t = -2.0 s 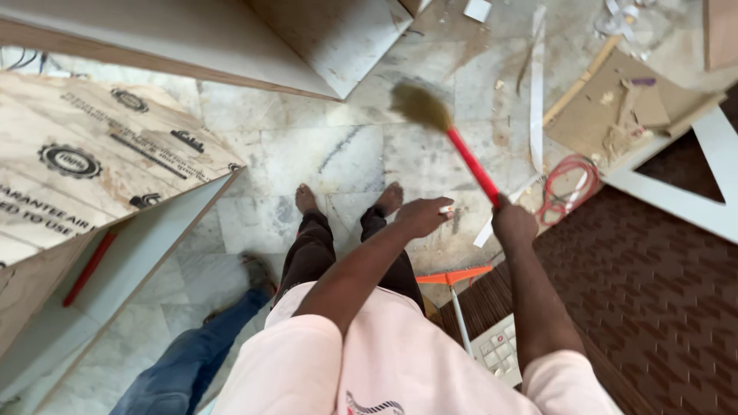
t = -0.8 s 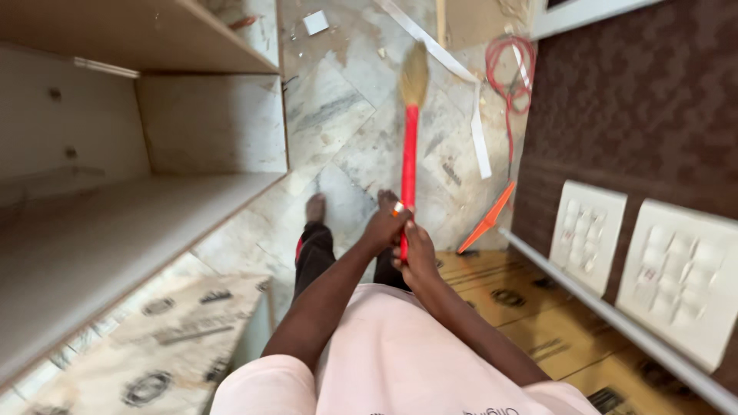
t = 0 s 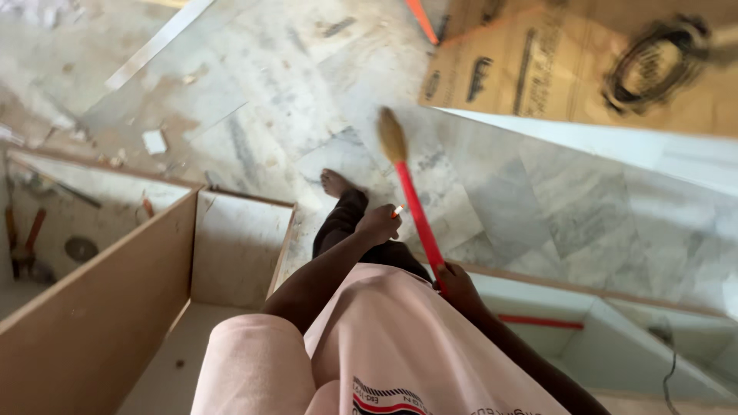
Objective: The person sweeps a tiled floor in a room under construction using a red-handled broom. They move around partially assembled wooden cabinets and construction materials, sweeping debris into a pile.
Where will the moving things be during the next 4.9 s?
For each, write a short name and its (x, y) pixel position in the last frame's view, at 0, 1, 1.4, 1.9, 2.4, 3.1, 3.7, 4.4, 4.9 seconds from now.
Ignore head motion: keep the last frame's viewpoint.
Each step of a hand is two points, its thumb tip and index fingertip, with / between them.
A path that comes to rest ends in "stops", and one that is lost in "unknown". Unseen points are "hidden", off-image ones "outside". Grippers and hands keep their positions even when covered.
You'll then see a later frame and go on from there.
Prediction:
red-handled grass broom: (411, 194) (499, 244) (596, 227) (617, 177) (658, 210) (622, 162) (536, 202) (586, 195) (519, 247)
orange and white marker pen: (397, 212) (470, 245) (482, 202) (527, 208) (590, 233) (578, 233) (541, 241) (554, 252) (544, 254)
left hand: (397, 219)/(395, 221) (471, 258)/(468, 249) (486, 213)/(478, 206) (533, 217)/(520, 210) (598, 242)/(582, 237) (589, 241)/(573, 233) (551, 249)/(538, 240) (564, 255)/(552, 250) (554, 258)/(544, 253)
right hand: (438, 264)/(433, 269) (499, 299)/(499, 293) (531, 256)/(537, 257) (574, 260)/(580, 253) (620, 251)/(621, 249) (601, 221)/(604, 216) (560, 273)/(561, 259) (649, 246)/(647, 228) (603, 280)/(595, 266)

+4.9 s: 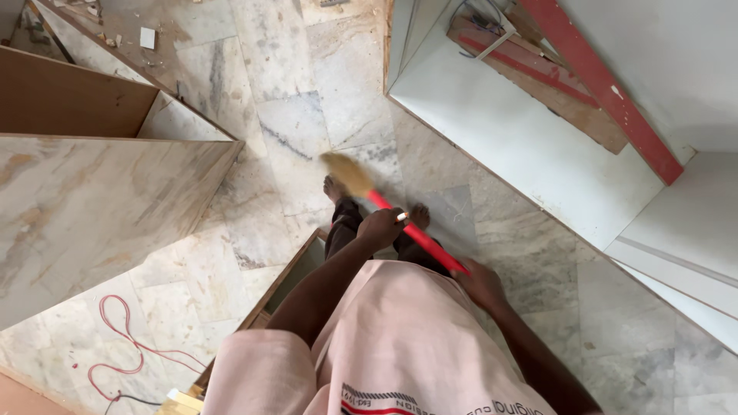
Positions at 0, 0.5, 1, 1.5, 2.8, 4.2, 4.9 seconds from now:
red-handled grass broom: (384, 205) (373, 167) (406, 188) (358, 131) (337, 140) (216, 184) (523, 346)
orange and white marker pen: (401, 217) (347, 166) (324, 156) (296, 137) (266, 144) (328, 164) (467, 271)
left hand: (407, 222)/(403, 218) (351, 175)/(350, 170) (324, 161)/(324, 159) (299, 142)/(298, 139) (263, 151)/(267, 147) (332, 157)/(333, 158) (465, 288)/(464, 280)
right hand: (454, 270)/(456, 258) (376, 215)/(382, 210) (418, 267)/(423, 264) (343, 175)/(346, 184) (316, 192)/(337, 184) (204, 154)/(200, 157) (444, 273)/(453, 281)

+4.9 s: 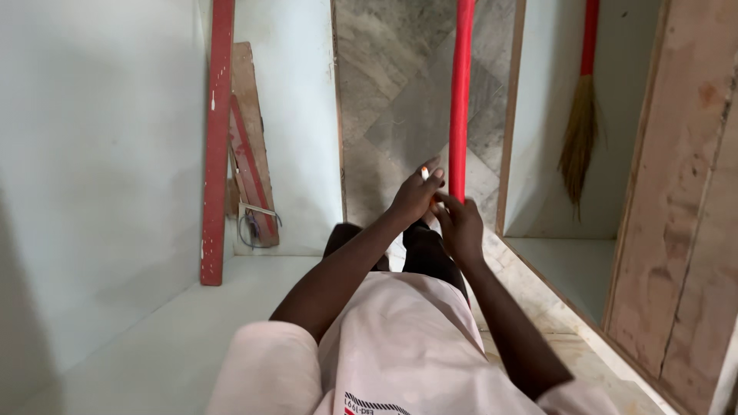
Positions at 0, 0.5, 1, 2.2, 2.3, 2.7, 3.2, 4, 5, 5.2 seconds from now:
red-handled grass broom: (461, 69) (420, 1) (380, 37) (381, 36) (380, 37) (378, 36) (378, 35) (378, 23) outside (351, 47)
orange and white marker pen: (424, 173) (405, 68) (372, 63) (373, 58) (372, 59) (370, 58) (369, 58) (372, 54) (346, 43) (379, 98)
left hand: (441, 171)/(438, 159) (385, 67)/(387, 52) (340, 63)/(341, 62) (339, 67)/(340, 69) (338, 71)/(339, 72) (332, 65)/(330, 65) (270, 74)/(262, 71) (272, 55)/(273, 55) (353, 44)/(346, 24) (376, 108)/(376, 88)
right hand: (437, 210)/(440, 194) (401, 71)/(408, 67) (376, 64)/(370, 54) (377, 59)/(371, 50) (376, 60)/(370, 51) (373, 60)/(368, 51) (370, 59)/(367, 50) (370, 55)/(370, 47) (377, 50)/(380, 18) (390, 123)/(392, 97)

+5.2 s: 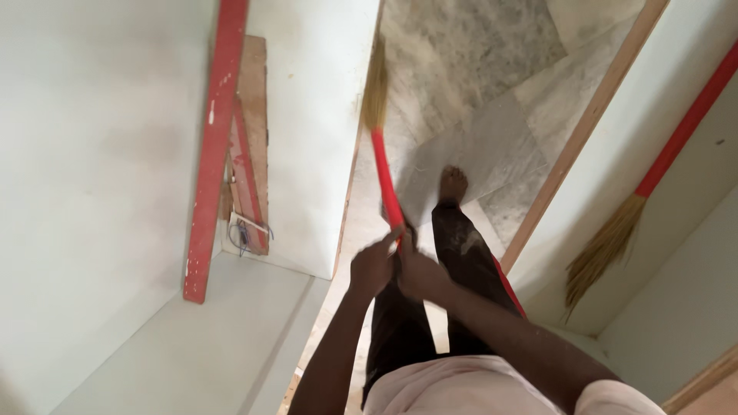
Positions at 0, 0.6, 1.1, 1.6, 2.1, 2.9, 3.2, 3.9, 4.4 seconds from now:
red-handled grass broom: (379, 150) (397, 383) (566, 128) (537, 370) outside outside outside hidden hidden
orange and white marker pen: (397, 243) (377, 376) (425, 324) (448, 196) (523, 70) outside outside hidden hidden
left hand: (391, 254)/(397, 229) (392, 390)/(397, 364) (444, 329)/(445, 301) (458, 210)/(457, 195) (523, 92)/(534, 81) outside outside unknown
right hand: (403, 270)/(413, 230) (412, 370)/(415, 369) (547, 252)/(557, 216) (559, 323)/(560, 310) (468, 352)/(471, 344) outside outside unknown

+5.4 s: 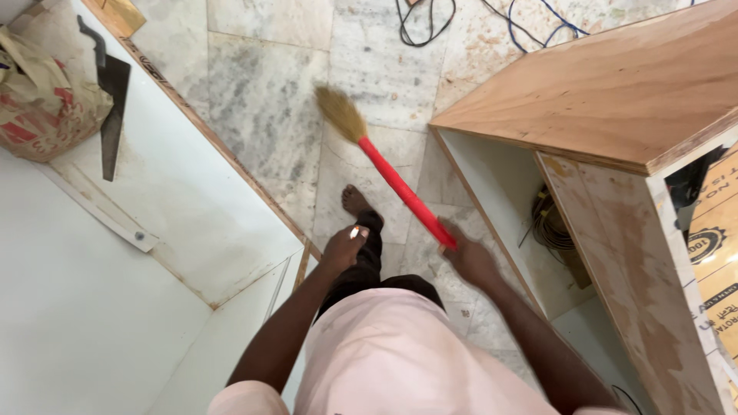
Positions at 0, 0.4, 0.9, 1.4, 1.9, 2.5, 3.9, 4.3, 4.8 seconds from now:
red-handled grass broom: (383, 168) (474, 62) (440, 117) (475, 108) (334, 219) (324, 182) (301, 149) (288, 232) (197, 103)
orange and white marker pen: (354, 233) (348, 228) (345, 238) (344, 249) (359, 264) (362, 218) (360, 201) (361, 213) (320, 196)
left hand: (366, 230)/(367, 232) (357, 225)/(358, 224) (353, 235)/(355, 231) (351, 247)/(352, 244) (366, 263)/(367, 260) (368, 216)/(366, 211) (364, 192)/(362, 189) (363, 204)/(363, 202) (321, 186)/(323, 184)
right hand: (439, 248)/(443, 222) (482, 127)/(489, 130) (496, 117)/(491, 111) (518, 172)/(520, 160) (419, 251)/(413, 238) (418, 215)/(403, 200) (379, 128)/(369, 122) (348, 181)/(332, 181) (318, 137)/(300, 115)

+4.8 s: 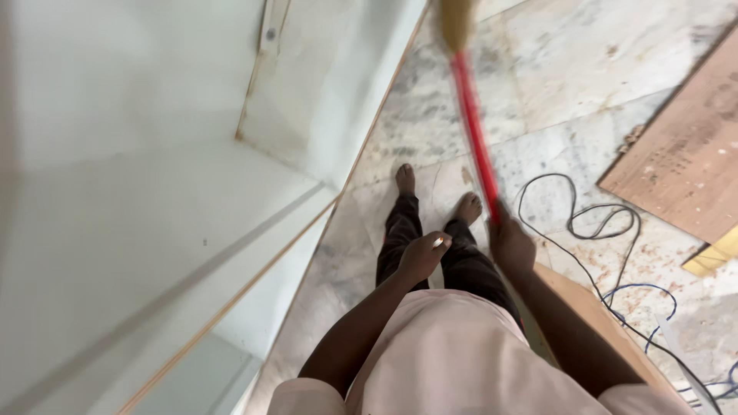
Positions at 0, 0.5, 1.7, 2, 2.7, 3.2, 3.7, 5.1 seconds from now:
red-handled grass broom: (467, 98) (494, 23) (600, 167) outside (574, 147) outside outside outside
orange and white marker pen: (438, 242) (414, 183) (540, 172) (609, 142) (643, 20) outside outside outside
left hand: (450, 242)/(448, 237) (425, 187)/(423, 186) (555, 175)/(543, 175) (623, 153)/(608, 152) (644, 36)/(633, 37) outside outside outside
right hand: (489, 218)/(499, 194) (506, 131)/(519, 117) (622, 220)/(632, 234) (704, 197)/(727, 187) (539, 101)/(532, 113) (669, 18)/(655, 31) outside outside

